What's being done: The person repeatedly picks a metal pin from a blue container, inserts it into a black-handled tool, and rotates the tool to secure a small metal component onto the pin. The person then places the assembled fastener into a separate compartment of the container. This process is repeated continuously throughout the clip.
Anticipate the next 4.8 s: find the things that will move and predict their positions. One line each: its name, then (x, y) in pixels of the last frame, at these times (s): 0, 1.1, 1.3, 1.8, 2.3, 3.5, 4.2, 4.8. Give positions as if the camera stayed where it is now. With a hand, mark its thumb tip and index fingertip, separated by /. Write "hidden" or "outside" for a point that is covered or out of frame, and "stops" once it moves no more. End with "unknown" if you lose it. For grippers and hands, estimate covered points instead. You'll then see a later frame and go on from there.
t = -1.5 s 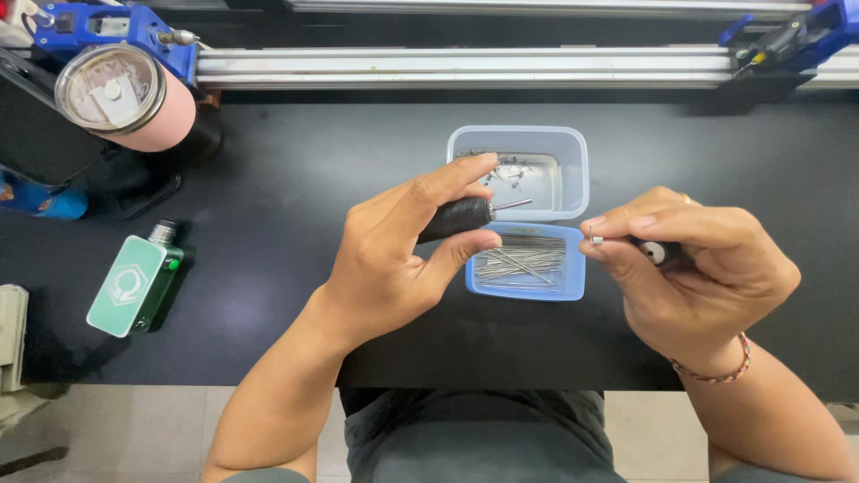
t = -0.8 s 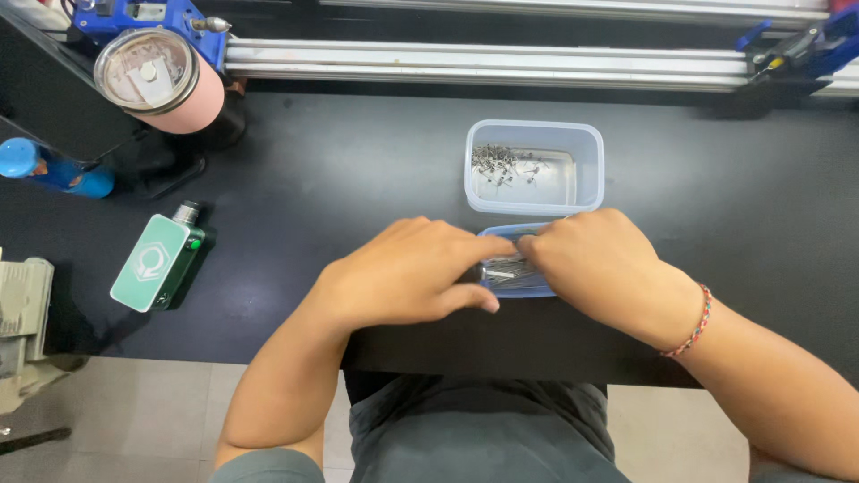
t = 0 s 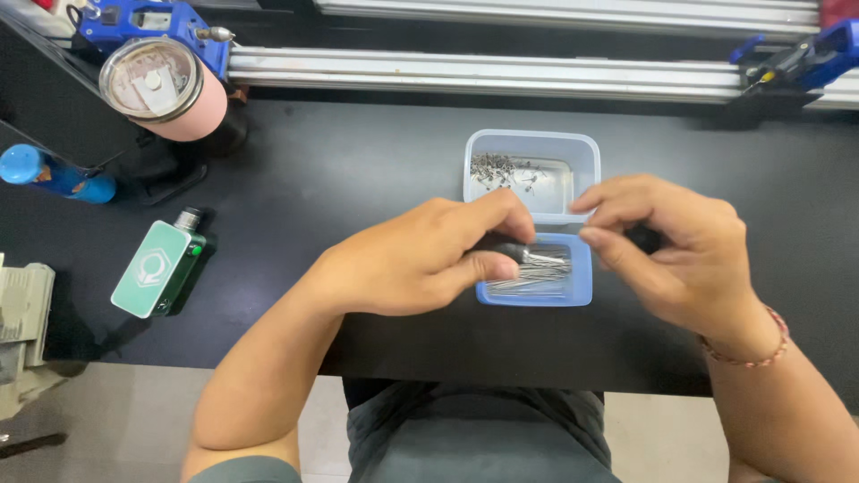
black-handled tool with metal rod: (502, 251) (522, 214) (518, 215) (523, 222) (521, 216) (507, 207) (530, 227) (459, 173)
black rounded tool cap: (643, 237) (606, 238) (580, 215) (564, 221) (583, 224) (574, 224) (571, 234) (594, 239)
thin metal pin: (580, 233) (531, 167) (523, 169) (535, 185) hidden (544, 221) (540, 230) hidden
left hand: (510, 266)/(521, 246) (513, 221)/(528, 207) (508, 218)/(522, 204) (516, 232)/(535, 206) (506, 207)/(571, 200) (523, 211)/(556, 201) (496, 200)/(557, 169) (468, 191)/(482, 127)
right hand: (587, 232)/(594, 233) (595, 250)/(603, 236) (589, 232)/(599, 192) (591, 233)/(577, 206) (598, 188)/(596, 286) (569, 240)/(583, 205) (556, 259)/(575, 220) (565, 268)/(558, 281)

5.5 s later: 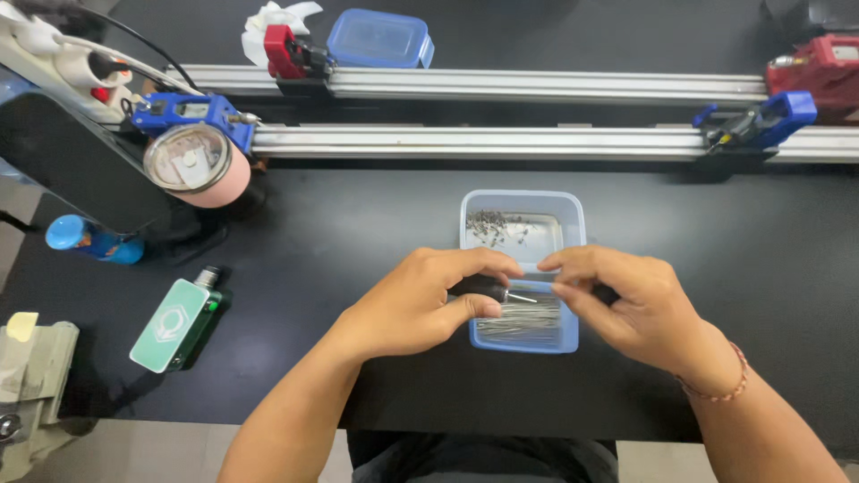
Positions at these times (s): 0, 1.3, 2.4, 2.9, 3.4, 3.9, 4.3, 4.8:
black-handled tool with metal rod: (481, 288) (489, 270) (505, 278) (503, 274) (499, 276) (502, 275) (525, 287) (523, 287)
black rounded tool cap: (604, 293) (552, 277) (535, 274) (560, 276) (561, 280) (566, 281) (565, 287) (558, 289)
thin metal pin: (540, 282) (502, 235) (517, 275) (538, 313) (536, 303) (540, 297) (537, 292) hidden
left hand: (494, 308)/(521, 275) (496, 279)/(508, 255) (506, 282)/(520, 262) (492, 271)/(545, 259) (495, 277)/(547, 265) (494, 276)/(548, 264) (519, 272)/(550, 247) (499, 264)/(548, 251)
right hand: (563, 290)/(559, 280) (559, 290)/(553, 247) (562, 280)/(533, 285) (567, 239)/(574, 335) (571, 243)/(576, 330) (579, 245)/(576, 330) (577, 254)/(566, 343) (545, 312)/(558, 269)

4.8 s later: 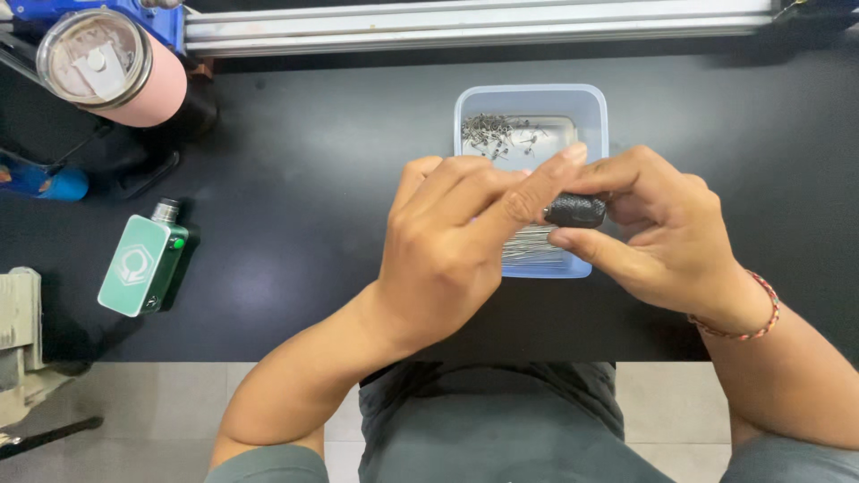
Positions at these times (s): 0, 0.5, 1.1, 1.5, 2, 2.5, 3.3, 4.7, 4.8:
black-handled tool with metal rod: (534, 212) (448, 140) (474, 234) (503, 242) (504, 197) (509, 206) (523, 222) (497, 210) (496, 210)
black rounded tool cap: (576, 211) hidden hidden hidden (584, 218) (552, 199) (572, 217) stops
thin metal pin: hidden hidden (555, 246) (541, 241) (502, 141) (521, 203) (547, 228) (541, 222) (539, 223)
left hand: (502, 183)/(569, 163) (439, 149)/(470, 92) (498, 255)/(513, 223) (523, 267)/(537, 239) (495, 199)/(505, 186) (505, 208)/(518, 186) (491, 206)/(535, 184) (488, 206)/(545, 194) (491, 202)/(542, 189)
right hand: (558, 239)/(577, 186) (546, 246)/(557, 250) (557, 228)/(562, 239) (547, 221)/(544, 227) (585, 234)/(586, 221) (567, 220)/(570, 192) (563, 234)/(581, 195) (599, 190)/(568, 183) (548, 247)/(571, 194)

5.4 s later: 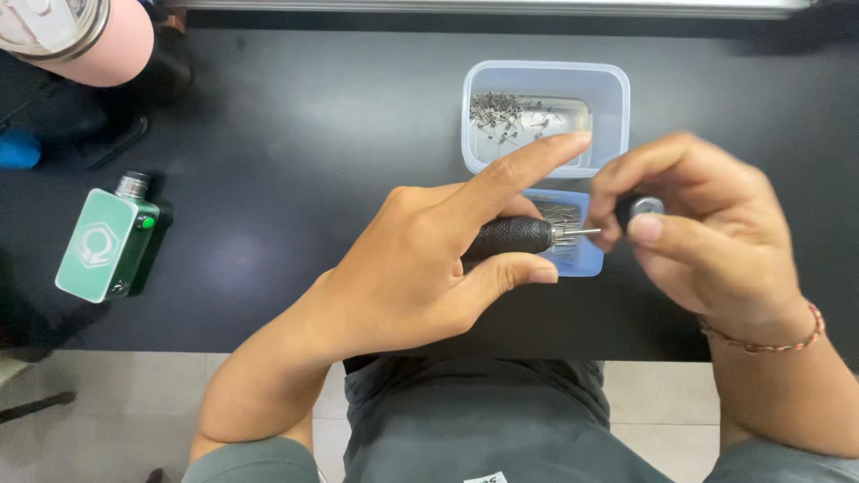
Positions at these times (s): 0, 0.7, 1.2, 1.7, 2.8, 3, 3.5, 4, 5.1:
black-handled tool with metal rod: (510, 237) (525, 228) (475, 168) (490, 203) (524, 209) (520, 202) (527, 208) (529, 218) (514, 217)
black rounded tool cap: (639, 212) (623, 224) hidden hidden (646, 212) (602, 202) (573, 204) (598, 210) (595, 221)
thin metal pin: hidden hidden hidden (545, 241) (531, 170) (527, 154) (542, 203) (560, 269) (560, 241)
left hand: (551, 270)/(567, 143) (551, 246)/(573, 168) (446, 179)/(494, 138) (490, 221)/(519, 185) (525, 219)/(544, 192) (512, 195)/(524, 189) (515, 206)/(541, 187) (495, 197)/(599, 177) (493, 211)/(578, 200)
right hand: (638, 224)/(615, 195) (590, 237)/(579, 227) (575, 234)/(587, 251) (560, 240)/(577, 241) (614, 227)/(607, 189) (599, 228)/(605, 172) (593, 216)/(587, 198) (616, 164)/(614, 276) (620, 168)/(608, 277)

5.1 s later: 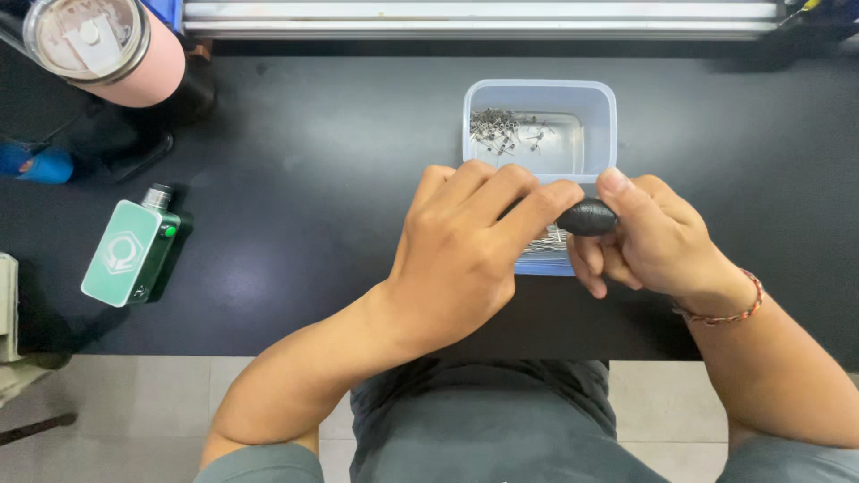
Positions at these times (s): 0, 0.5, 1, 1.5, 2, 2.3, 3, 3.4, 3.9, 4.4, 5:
black-handled tool with metal rod: (511, 211) (514, 210) (543, 210) (488, 141) (502, 240) (514, 240) (518, 193) (520, 203) (514, 205) (540, 215) (512, 209)
black rounded tool cap: (587, 217) (591, 220) (599, 213) hidden hidden hidden (583, 193) (562, 200) (583, 210) (586, 214) (585, 216)
thin metal pin: (554, 235) (559, 223) (563, 211) hidden hidden hidden hidden hidden hidden hidden hidden
thin metal pin: hidden hidden hidden hidden (547, 244) (552, 244) (524, 145) (535, 199) (555, 255) (553, 243) hidden
left hand: (492, 207)/(568, 194) (496, 209)/(574, 195) (523, 207)/(576, 140) (462, 135)/(507, 96) (524, 262)/(536, 238) (537, 270)/(549, 243) (506, 193)/(522, 181) (514, 207)/(534, 182) (497, 196)/(574, 179) (532, 196)/(574, 152) (503, 208)/(572, 190)
right hand: (606, 168)/(601, 270) (611, 173)/(611, 268) (576, 240)/(600, 192) (563, 242)/(577, 256) (571, 225)/(563, 235) (566, 206)/(574, 217) (591, 207)/(602, 157) (580, 208)/(574, 197) (601, 170)/(593, 271) (606, 170)/(609, 267) (599, 168)/(597, 265)

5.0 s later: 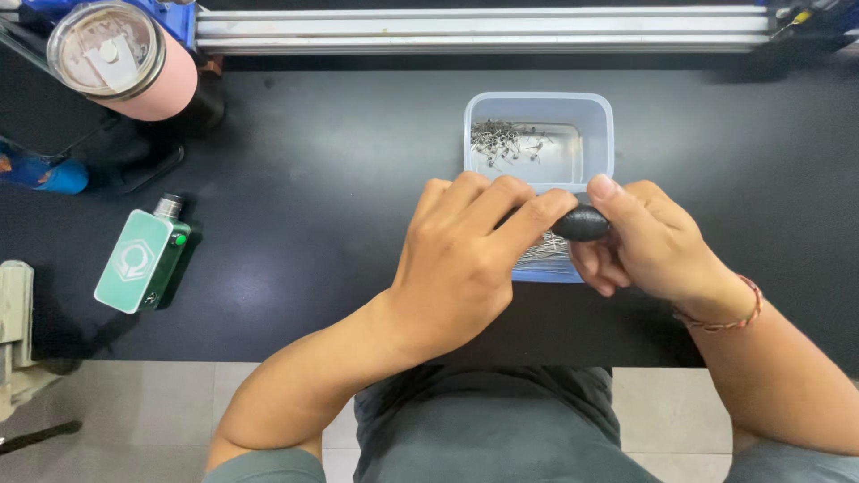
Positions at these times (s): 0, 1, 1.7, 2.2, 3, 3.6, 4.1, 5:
black-handled tool with metal rod: (509, 217) (522, 224) (504, 240) (508, 230) (474, 237) (457, 229) (498, 248) (498, 203)
black rounded tool cap: (581, 224) (591, 228) (590, 259) (608, 234) (619, 233) (599, 234) (589, 220) (571, 192)
thin metal pin: hidden (555, 228) (539, 238) (547, 224) hidden hidden hidden hidden
thin metal pin: hidden hidden hidden hidden hidden (529, 237) (578, 183) (513, 159)
left hand: (500, 216)/(566, 199) (540, 240)/(562, 142) (532, 271)/(546, 159) (526, 254)/(547, 163) (493, 263)/(515, 227) (494, 268)/(487, 222) (523, 273)/(532, 250) (499, 209)/(510, 188)
right hand: (593, 178)/(593, 272) (574, 258)/(591, 205) (570, 245)/(557, 246) (573, 235)/(569, 219) (557, 227)/(572, 227) (553, 231)/(555, 238) (567, 230)/(552, 237) (578, 214)/(582, 193)

